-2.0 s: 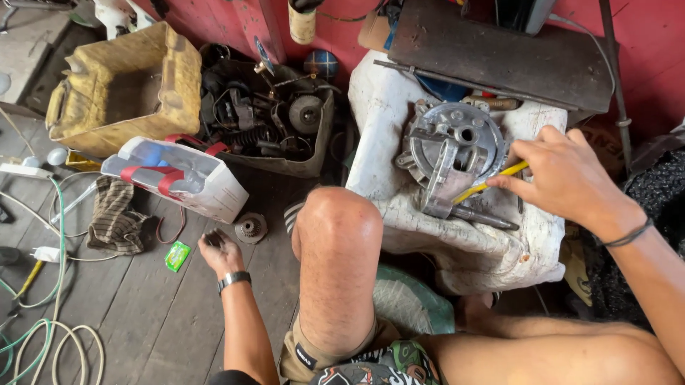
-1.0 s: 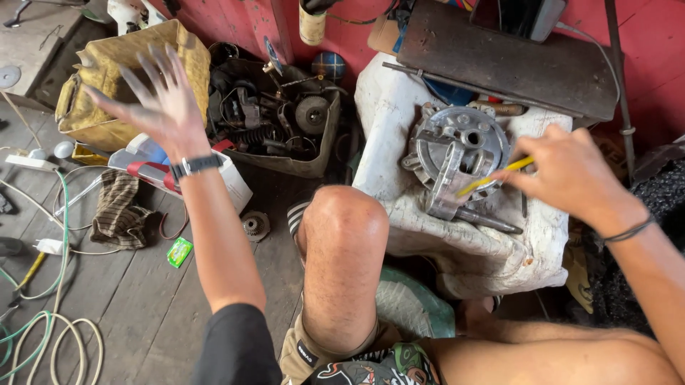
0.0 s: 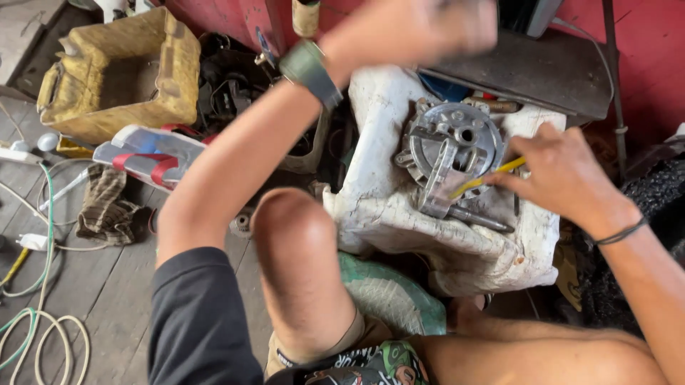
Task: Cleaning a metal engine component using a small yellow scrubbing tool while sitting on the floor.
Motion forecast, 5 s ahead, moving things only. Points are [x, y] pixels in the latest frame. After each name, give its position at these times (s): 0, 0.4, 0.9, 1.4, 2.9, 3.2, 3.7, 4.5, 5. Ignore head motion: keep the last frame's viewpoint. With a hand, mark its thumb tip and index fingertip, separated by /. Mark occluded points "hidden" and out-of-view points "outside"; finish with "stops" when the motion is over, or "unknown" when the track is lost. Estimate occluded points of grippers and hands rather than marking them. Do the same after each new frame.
small yellow scrubbing tool: [507, 167] [526, 159] [517, 166] [525, 155] [506, 172] [508, 166] [512, 160] [527, 155] [503, 170]
left hand: [485, 89]/[491, 39] [438, 203]/[469, 135] [451, 208]/[473, 135] [450, 209]/[470, 137] [458, 210]/[472, 141] stops
right hand: [492, 182]/[525, 162] [506, 175]/[539, 159] [491, 180]/[532, 154] [488, 176]/[539, 154] [479, 179]/[512, 162] [483, 173]/[514, 156] [479, 174]/[511, 158] [493, 166]/[520, 155] [479, 176]/[501, 163]

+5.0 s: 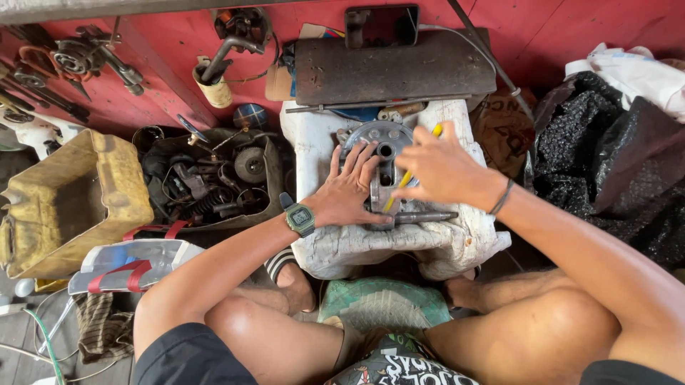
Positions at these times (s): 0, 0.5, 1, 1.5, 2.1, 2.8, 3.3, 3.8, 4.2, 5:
small yellow scrubbing tool: [412, 171] [407, 173] [409, 163] [408, 167] [416, 153] [409, 169] [408, 172] [410, 165] [414, 155] [417, 168]
left hand: [392, 219]/[379, 158] [390, 216]/[376, 156] [387, 217]/[374, 158] [388, 218]/[374, 159] [387, 218]/[372, 158] [389, 219]/[376, 161] [386, 221]/[376, 159] [387, 220]/[374, 160] [390, 220]/[375, 160] [354, 214]/[352, 170]
right hand: [393, 186]/[408, 165] [391, 185]/[403, 166] [393, 179]/[406, 158] [392, 181]/[406, 162] [396, 177]/[416, 157] [392, 180]/[407, 163] [389, 190]/[412, 172] [390, 185]/[413, 164] [394, 176]/[416, 156] [396, 196]/[420, 173]

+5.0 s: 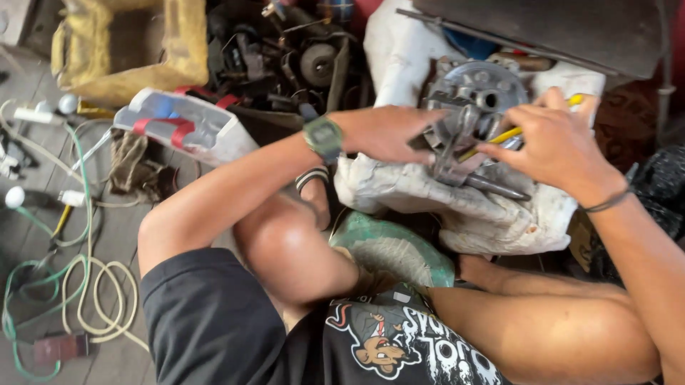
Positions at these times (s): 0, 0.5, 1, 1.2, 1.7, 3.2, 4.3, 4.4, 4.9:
small yellow scrubbing tool: [516, 132] [497, 128] [502, 131] [506, 132] [507, 126] [526, 111] [518, 130] [548, 109] [554, 101]
white patterned bag with red handles: [187, 126] [187, 126] [187, 132] [170, 108] [203, 34] [272, 16] [288, 21] stops
left hand: [431, 155]/[445, 107] [159, 159]/[160, 173] [171, 142]/[181, 150] [157, 116]/[169, 116] outside [336, 1]/[326, 6] [446, 169]/[482, 90] [449, 171]/[481, 93] [454, 162]/[481, 95]
right hand: [477, 153]/[514, 139] [464, 150]/[501, 137] [467, 154]/[505, 145] [471, 151]/[505, 142] [472, 147]/[507, 140] [484, 126]/[514, 121] [490, 136]/[522, 126] [502, 128]/[540, 118] [511, 122]/[547, 109]

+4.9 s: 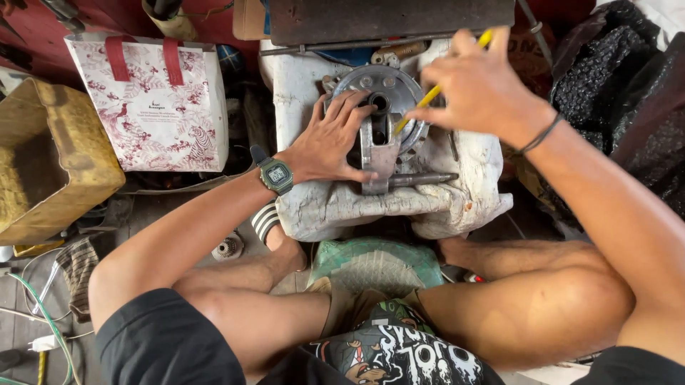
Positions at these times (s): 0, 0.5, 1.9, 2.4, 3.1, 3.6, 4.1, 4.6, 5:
small yellow scrubbing tool: [438, 89] [437, 87] [409, 117] [415, 117] [417, 124] [426, 116] [433, 105] stops
left hand: [376, 177]/[373, 106] [374, 173]/[370, 110] [380, 180]/[358, 104] [380, 182]/[360, 109] [379, 181]/[360, 113] [385, 174]/[365, 114] [380, 195]/[366, 114] [381, 190]/[366, 113] [383, 183]/[366, 107]
right hand: [408, 124]/[437, 98] [404, 122]/[432, 98] [387, 134]/[410, 112] [392, 135]/[415, 111] [394, 138]/[418, 116] [400, 138]/[428, 117] [402, 135]/[428, 112] [398, 131]/[427, 111] [404, 127]/[435, 108]

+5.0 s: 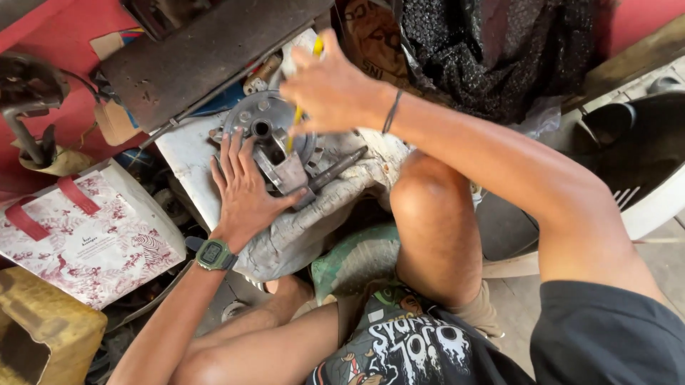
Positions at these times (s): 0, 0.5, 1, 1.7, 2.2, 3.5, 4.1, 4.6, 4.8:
small yellow scrubbing tool: [301, 103] [287, 100] [290, 121] [274, 125] [276, 115] [280, 110] [289, 114] [291, 123] [286, 112]
left hand: [308, 192]/[252, 136] [308, 190]/[253, 139] [299, 190]/[257, 140] [298, 181]/[263, 139] [289, 171]/[263, 136] [295, 195]/[245, 140] [299, 188]/[241, 132] [305, 195]/[250, 133] [305, 190]/[251, 133]
right hand: [291, 136]/[305, 104] [279, 132]/[291, 105] [278, 143]/[292, 118] [267, 148]/[268, 119] [270, 142]/[279, 118] [277, 143]/[278, 107] [288, 153]/[288, 116] [284, 153]/[288, 115] [282, 137]/[288, 103]

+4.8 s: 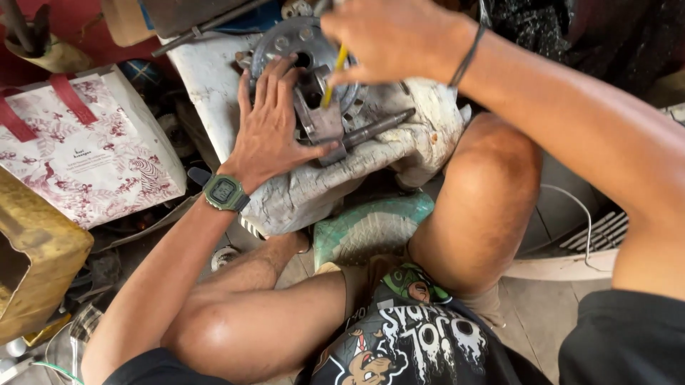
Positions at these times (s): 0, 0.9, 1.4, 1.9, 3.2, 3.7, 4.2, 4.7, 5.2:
small yellow scrubbing tool: [344, 51] [345, 56] [346, 48] [353, 52] [350, 46] [350, 56] [360, 56] [359, 52] [360, 61]
right hand: [332, 80]/[350, 41] [327, 103]/[346, 64] [326, 86]/[346, 40] [337, 82]/[361, 43] [331, 80]/[351, 44] [328, 98]/[350, 64] [329, 97]/[348, 67] [325, 96]/[348, 63] [327, 99]/[350, 74]

